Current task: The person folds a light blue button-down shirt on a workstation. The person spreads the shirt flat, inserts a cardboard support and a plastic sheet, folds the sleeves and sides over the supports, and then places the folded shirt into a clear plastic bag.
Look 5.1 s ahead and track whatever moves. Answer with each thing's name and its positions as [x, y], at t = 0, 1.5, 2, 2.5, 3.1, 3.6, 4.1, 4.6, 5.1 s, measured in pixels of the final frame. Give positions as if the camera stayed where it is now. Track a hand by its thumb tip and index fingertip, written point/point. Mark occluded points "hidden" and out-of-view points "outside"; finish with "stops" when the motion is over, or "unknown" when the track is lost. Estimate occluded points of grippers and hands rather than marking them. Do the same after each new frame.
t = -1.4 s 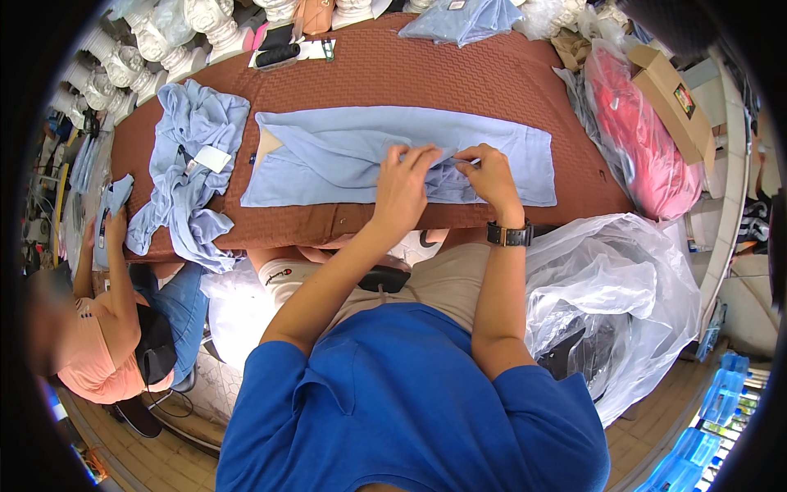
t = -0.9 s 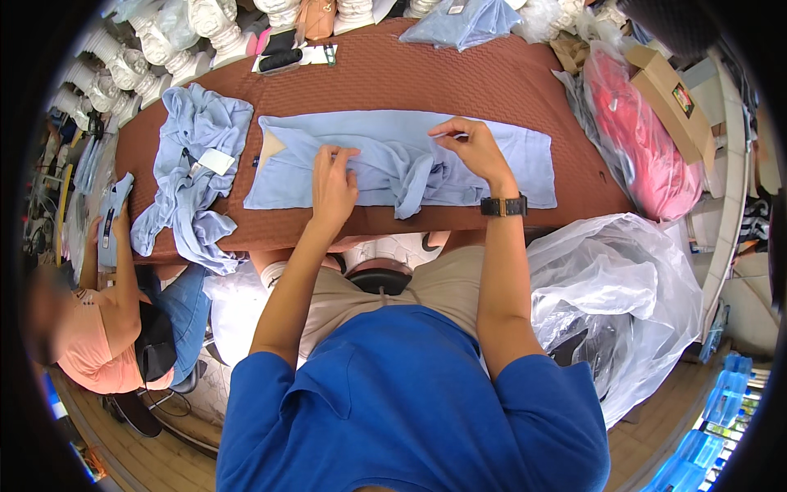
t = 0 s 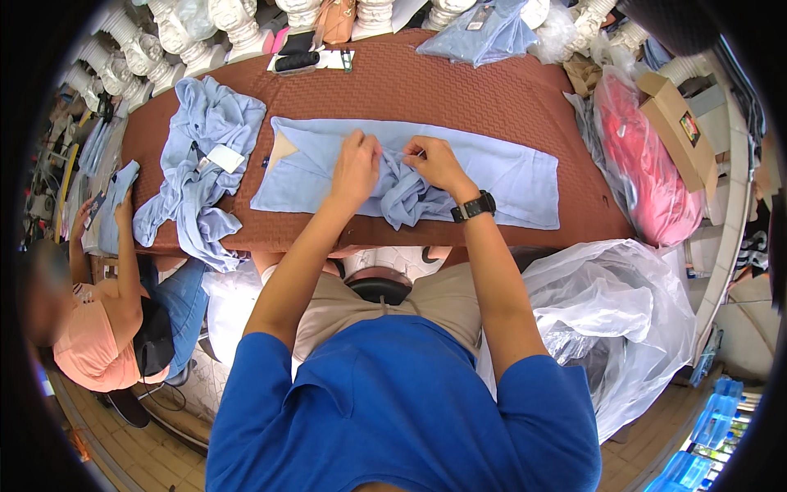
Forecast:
left hand: [379, 154]/[379, 146] [392, 160]/[390, 159] [388, 158]/[387, 156] [380, 137]/[379, 133] [367, 132]/[366, 127] [377, 133]/[375, 130] [368, 133]/[367, 131] stops
right hand: [403, 159]/[406, 154] [398, 159]/[400, 154] [413, 160]/[415, 155] [475, 169]/[476, 164] [481, 157]/[480, 153] [451, 152]/[451, 146] [447, 150]/[446, 144] [437, 155]/[448, 149] [445, 173]/[452, 166]

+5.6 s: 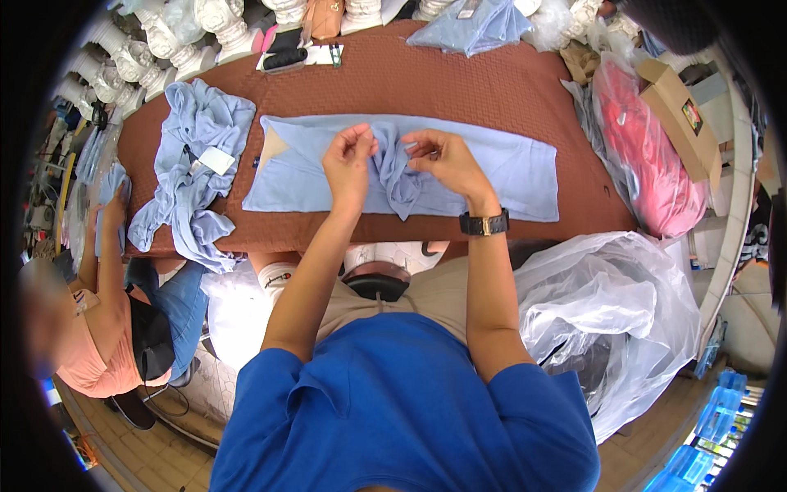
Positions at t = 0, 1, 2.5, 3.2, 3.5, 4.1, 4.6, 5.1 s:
left hand: [368, 132]/[367, 126] [370, 145]/[375, 135] [374, 145]/[375, 139] [379, 145]/[381, 141] [379, 142]/[383, 142] [374, 142]/[380, 142] [379, 149]/[382, 145] [390, 172]/[385, 159]
right hand: [411, 155]/[407, 145] [387, 141]/[385, 134] [384, 145]/[386, 142] [389, 139]/[389, 133] [392, 140]/[396, 132] [385, 142]/[391, 137] [385, 145]/[396, 138] [443, 138]/[438, 128]

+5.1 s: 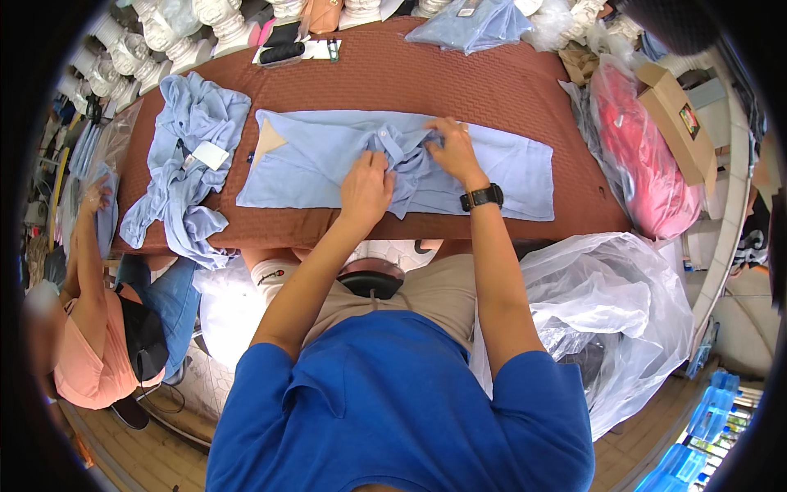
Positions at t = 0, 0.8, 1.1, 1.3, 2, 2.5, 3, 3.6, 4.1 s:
light blue button shirt: [401, 162] [393, 162] [385, 161] [385, 161] [383, 160] [388, 163] [388, 163] [400, 164] [405, 164]
left hand: [387, 168]/[381, 155] [352, 174]/[351, 156] [298, 135]/[300, 118] [264, 117]/[272, 103] [275, 127]/[278, 119] [324, 143]/[324, 115] [314, 145]/[309, 114] [479, 210]/[490, 173] [484, 186]/[489, 161]
right hand: [440, 135]/[435, 125] [438, 151]/[453, 148] [466, 145]/[475, 128] [429, 127]/[441, 106] [451, 148]/[460, 142] [410, 144]/[427, 119] [424, 149]/[453, 120] [531, 183]/[553, 185] [537, 181]/[553, 171]

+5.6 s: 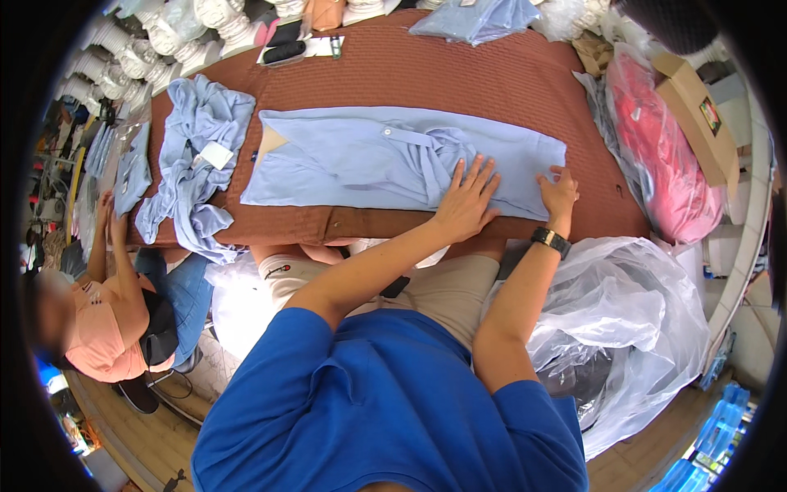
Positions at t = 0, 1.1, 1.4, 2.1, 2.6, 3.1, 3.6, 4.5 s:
light blue button shirt: [396, 160] [399, 159] [395, 157] [395, 158] [394, 157] [376, 158] [328, 157] [323, 163]
left hand: [496, 210]/[499, 176] [489, 167]/[484, 131] [480, 166]/[485, 132] [496, 212]/[502, 181] [511, 212]/[521, 198] [508, 174]/[492, 166] [323, 146]/[326, 140] [269, 179]/[275, 173]
right hand: [534, 177]/[551, 170] [521, 162]/[521, 155] [531, 167]/[535, 159] [511, 149]/[531, 138] [503, 141]/[514, 142] [497, 118]/[508, 102] [325, 88]/[336, 93] [283, 120]/[287, 115]

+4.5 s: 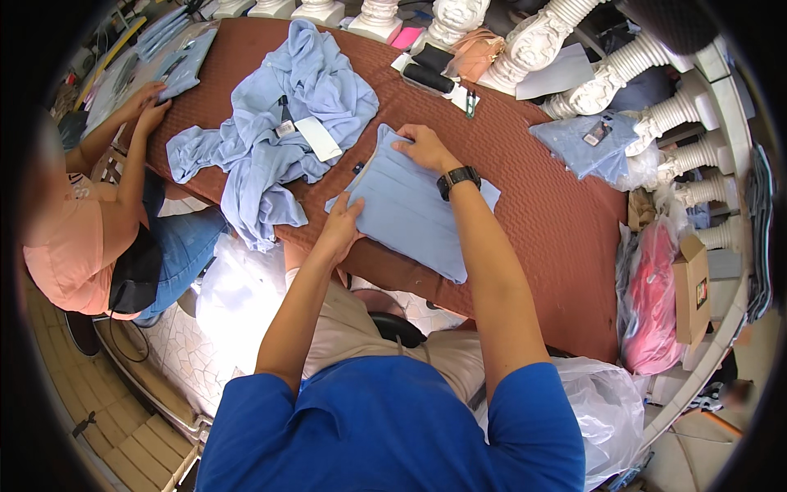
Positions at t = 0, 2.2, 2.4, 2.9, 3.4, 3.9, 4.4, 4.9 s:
light blue button shirt: [412, 207] [496, 211] [496, 209] [481, 205] [479, 204] [492, 209] stops
navy hang tag: hidden [509, 203] [509, 203] [509, 203] [509, 203] [509, 203] [505, 204] [497, 176]
left hand: [363, 197]/[362, 190] [437, 214]/[445, 203] [482, 179]/[488, 171] [506, 147]/[494, 138] [503, 152]/[496, 142] [494, 182]/[509, 168] [500, 211]/[491, 182] [497, 184]/[482, 172]
right hand: [395, 142]/[398, 138] [508, 228]/[515, 216] [513, 188]/[521, 180] [516, 159]/[515, 155] [503, 165]/[506, 157] [519, 186]/[526, 175] [512, 213]/[520, 196] [509, 254]/[516, 255]

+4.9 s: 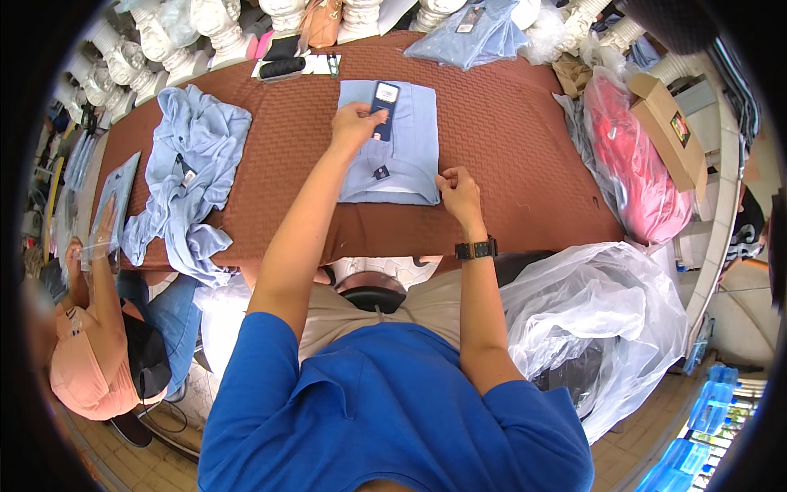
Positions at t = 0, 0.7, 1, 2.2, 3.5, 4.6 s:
navy hang tag: [384, 111] [365, 124] stops
left hand: [387, 118]/[372, 116] [351, 179]/[345, 160] [387, 154]/[385, 126] [382, 192]/[394, 164] [380, 156]/[401, 134] [380, 159]/[401, 135]
right hand: [437, 176]/[447, 174] [439, 170]/[449, 159] [399, 138]/[405, 116] [439, 175]/[448, 168] [366, 199]/[369, 175] [402, 163]/[418, 142]

